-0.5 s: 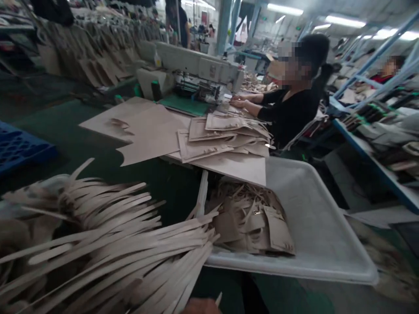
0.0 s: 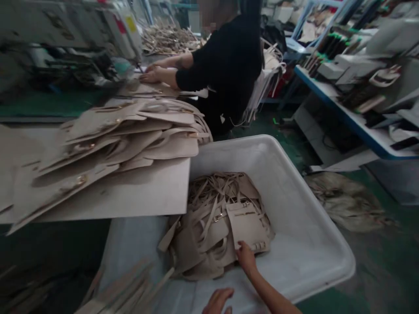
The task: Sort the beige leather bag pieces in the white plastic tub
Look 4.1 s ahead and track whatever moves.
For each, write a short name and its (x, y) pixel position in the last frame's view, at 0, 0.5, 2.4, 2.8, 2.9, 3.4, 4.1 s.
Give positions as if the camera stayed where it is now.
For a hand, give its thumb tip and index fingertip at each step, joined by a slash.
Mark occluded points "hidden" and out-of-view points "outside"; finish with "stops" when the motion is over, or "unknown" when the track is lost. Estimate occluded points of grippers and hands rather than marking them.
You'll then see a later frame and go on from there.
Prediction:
beige leather bag panel with zipper: (246, 225) (256, 214) hidden hidden hidden hidden hidden
bunch of beige leather bag pieces with straps: hidden hidden hidden (200, 251) (201, 253) (196, 258) (195, 263)
right hand: (240, 251)/(238, 243) (243, 227)/(242, 221) (195, 214)/(195, 214) (214, 274)/(216, 274) (214, 277)/(216, 278) (211, 248)/(209, 250) (213, 271)/(211, 270)

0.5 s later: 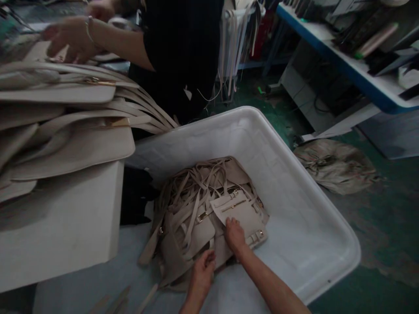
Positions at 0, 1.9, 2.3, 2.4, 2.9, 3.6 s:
bunch of beige leather bag pieces with straps: hidden hidden (171, 280) (173, 283) (168, 289) (170, 292)
right hand: (228, 228)/(226, 221) (169, 225)/(171, 224) (189, 312)/(192, 311) outside (185, 274)/(183, 277) (192, 300)/(190, 298)

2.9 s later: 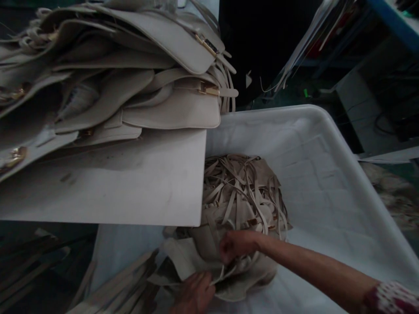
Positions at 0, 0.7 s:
right hand: (227, 254)/(224, 255) (228, 280)/(225, 277)

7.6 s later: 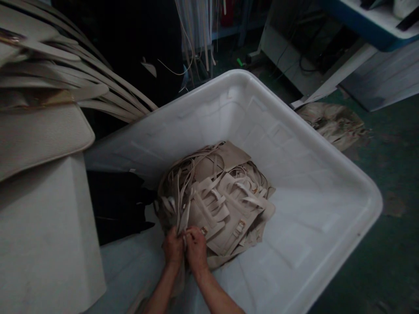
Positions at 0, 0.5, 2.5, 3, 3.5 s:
bunch of beige leather bag panels with buckles: (182, 225) (191, 217) hidden (259, 299) hidden
left hand: (182, 232)/(182, 228) (194, 227)/(190, 210) unknown
right hand: (193, 234)/(191, 234) (198, 220)/(194, 220) (243, 198)/(241, 201) outside unknown

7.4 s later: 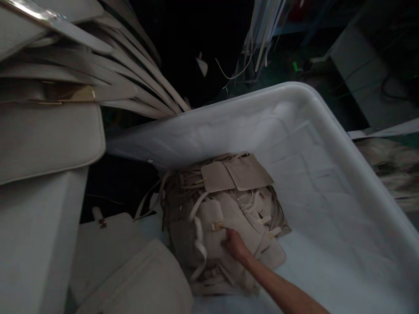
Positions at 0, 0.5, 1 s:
stack of beige leather bag panels: hidden (196, 267) (214, 258)
right hand: (227, 243)/(220, 233) (249, 216)/(243, 206) (272, 185)/(271, 183)

